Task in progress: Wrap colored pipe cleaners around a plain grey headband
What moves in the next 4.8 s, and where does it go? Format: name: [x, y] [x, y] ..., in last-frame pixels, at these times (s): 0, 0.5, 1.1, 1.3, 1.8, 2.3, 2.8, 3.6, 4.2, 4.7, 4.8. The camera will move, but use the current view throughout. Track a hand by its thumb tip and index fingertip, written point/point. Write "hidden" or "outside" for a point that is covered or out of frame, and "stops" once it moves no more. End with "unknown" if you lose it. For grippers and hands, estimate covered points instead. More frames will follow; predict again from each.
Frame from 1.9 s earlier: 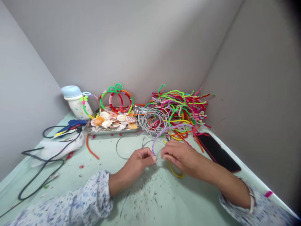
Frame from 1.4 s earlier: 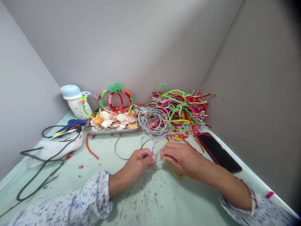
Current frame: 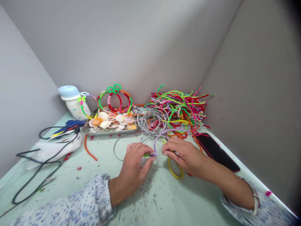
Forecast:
light purple pipe cleaner: [166, 131] [168, 136] [173, 135] [172, 133] [169, 132] [170, 132] [168, 136] stops
left hand: [153, 157]/[154, 154] [155, 157]/[156, 155] [155, 158]/[157, 157] [155, 158]/[157, 158] [155, 160]/[155, 162] [156, 159]/[157, 159] [156, 159]/[156, 162] [156, 158]/[157, 163] [156, 157]/[158, 163] [158, 156]/[155, 164] [158, 157]/[155, 165]
right hand: [164, 152]/[163, 155] [165, 152]/[163, 156] [164, 153]/[163, 157] [164, 153]/[163, 158] [164, 155]/[162, 160] [164, 154]/[162, 158] [165, 155]/[164, 161] stops

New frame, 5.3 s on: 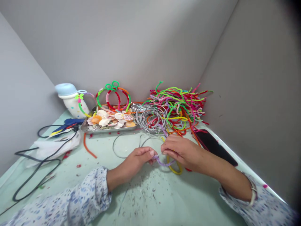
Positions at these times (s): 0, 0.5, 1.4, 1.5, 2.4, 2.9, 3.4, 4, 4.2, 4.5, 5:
grey headband with green wrapping: [160, 154] [162, 148] [159, 132] [162, 134] [165, 139] [162, 139] [158, 139] [158, 151] [157, 152] stops
light purple pipe cleaner: [169, 163] [176, 157] [172, 138] [175, 142] [179, 143] [176, 148] [174, 169] [184, 182] [172, 185] [174, 188] [182, 189]
left hand: [157, 151]/[156, 161] [153, 149]/[154, 154] [152, 147]/[151, 145] [155, 149]/[153, 149] [161, 159]/[160, 160] [158, 152]/[160, 148] [152, 149]/[154, 151] [154, 154]/[158, 154] [154, 154]/[155, 156] [154, 157]/[157, 158] [154, 156]/[158, 158]
right hand: [165, 151]/[164, 156] [168, 145]/[167, 150] [161, 153]/[161, 153] [159, 149]/[159, 148] [162, 148]/[164, 153] [164, 151]/[161, 149] [168, 163]/[161, 160] [165, 152]/[159, 149] [163, 155]/[158, 153] stops

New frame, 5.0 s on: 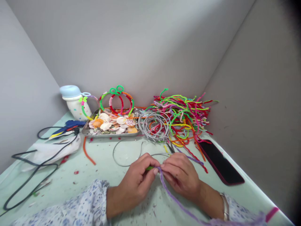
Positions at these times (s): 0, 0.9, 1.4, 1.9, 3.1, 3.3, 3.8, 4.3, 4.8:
light purple pipe cleaner: [187, 212] [192, 161] [186, 162] [181, 158] [174, 152] [174, 152] [172, 151] [169, 144] [166, 149]
left hand: [157, 169]/[161, 171] [156, 171]/[161, 171] [157, 175]/[160, 173] [157, 175]/[159, 175] [157, 176]/[158, 177] [157, 175]/[158, 178] [156, 176]/[156, 178] [154, 167]/[152, 170] [155, 168]/[151, 172]
right hand: [165, 170]/[161, 168] [164, 171]/[162, 170] [166, 173]/[162, 171] [167, 174]/[162, 171] [165, 169]/[164, 173] [164, 169]/[164, 174] [164, 169]/[164, 173] [165, 167]/[161, 165] [165, 169]/[161, 170]

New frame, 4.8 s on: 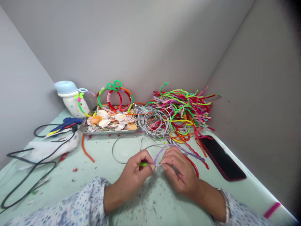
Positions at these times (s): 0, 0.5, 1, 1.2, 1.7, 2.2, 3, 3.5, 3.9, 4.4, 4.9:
light purple pipe cleaner: [166, 146] [166, 144] [168, 144] [168, 146] [173, 145] [171, 147] [175, 140] stops
left hand: [154, 165]/[151, 169] [153, 165]/[155, 163] [155, 164]/[158, 162] [156, 164]/[158, 161] [157, 163]/[158, 162] [156, 163]/[157, 161] [156, 163]/[156, 165] [155, 162]/[157, 166] [155, 161]/[156, 165] [156, 163]/[157, 170] [155, 161]/[158, 166]

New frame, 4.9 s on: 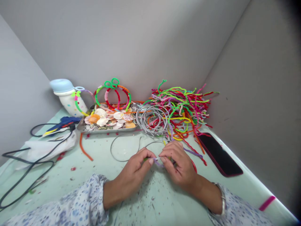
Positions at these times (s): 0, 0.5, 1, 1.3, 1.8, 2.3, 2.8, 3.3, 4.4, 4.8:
grey headband with green wrapping: [158, 158] [161, 150] [156, 144] [160, 152] [156, 158] [157, 158] [156, 160] [156, 162] [158, 164] [158, 164]
light purple pipe cleaner: [171, 137] [169, 151] [157, 167] [165, 173] [160, 167] [168, 179] [169, 177] [172, 175] [192, 171] [192, 167]
left hand: [153, 158]/[157, 163] [150, 154]/[152, 159] [146, 150]/[148, 155] [150, 153]/[152, 159] [152, 157]/[154, 160] [152, 160]/[154, 163] [152, 161]/[154, 164] [154, 164]/[155, 164] [156, 166]/[155, 169] [157, 166]/[157, 168]
right hand: [164, 158]/[160, 159] [166, 163]/[165, 157] [169, 178]/[158, 174] [170, 155]/[166, 152] [162, 164]/[154, 162] [162, 166]/[156, 163] [163, 164]/[157, 162] [161, 165]/[158, 163] [163, 163]/[159, 166] [162, 161]/[160, 166]

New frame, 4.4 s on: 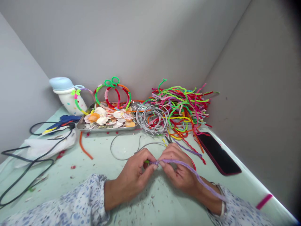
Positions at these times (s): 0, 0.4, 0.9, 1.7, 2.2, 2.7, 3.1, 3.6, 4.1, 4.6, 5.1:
light purple pipe cleaner: [192, 169] [192, 165] [190, 164] [197, 158] [198, 153] [196, 147] [196, 147] [182, 140] [174, 142] [171, 141] [174, 138]
left hand: [156, 164]/[155, 167] [157, 165]/[157, 166] [156, 165]/[155, 168] [157, 165]/[156, 166] [156, 165]/[156, 166] [156, 165]/[159, 166] [157, 165]/[160, 165] [156, 165]/[160, 165] [156, 164]/[160, 164] [154, 161]/[156, 160] [154, 161]/[157, 161]
right hand: [163, 161]/[159, 164] [162, 159]/[160, 164] [161, 159]/[159, 165] [160, 156]/[161, 162] [160, 155]/[161, 162] [160, 153]/[163, 162] [160, 152]/[163, 162] [160, 152]/[164, 162] [161, 152]/[163, 162] [164, 155]/[166, 164] [163, 156]/[164, 164]

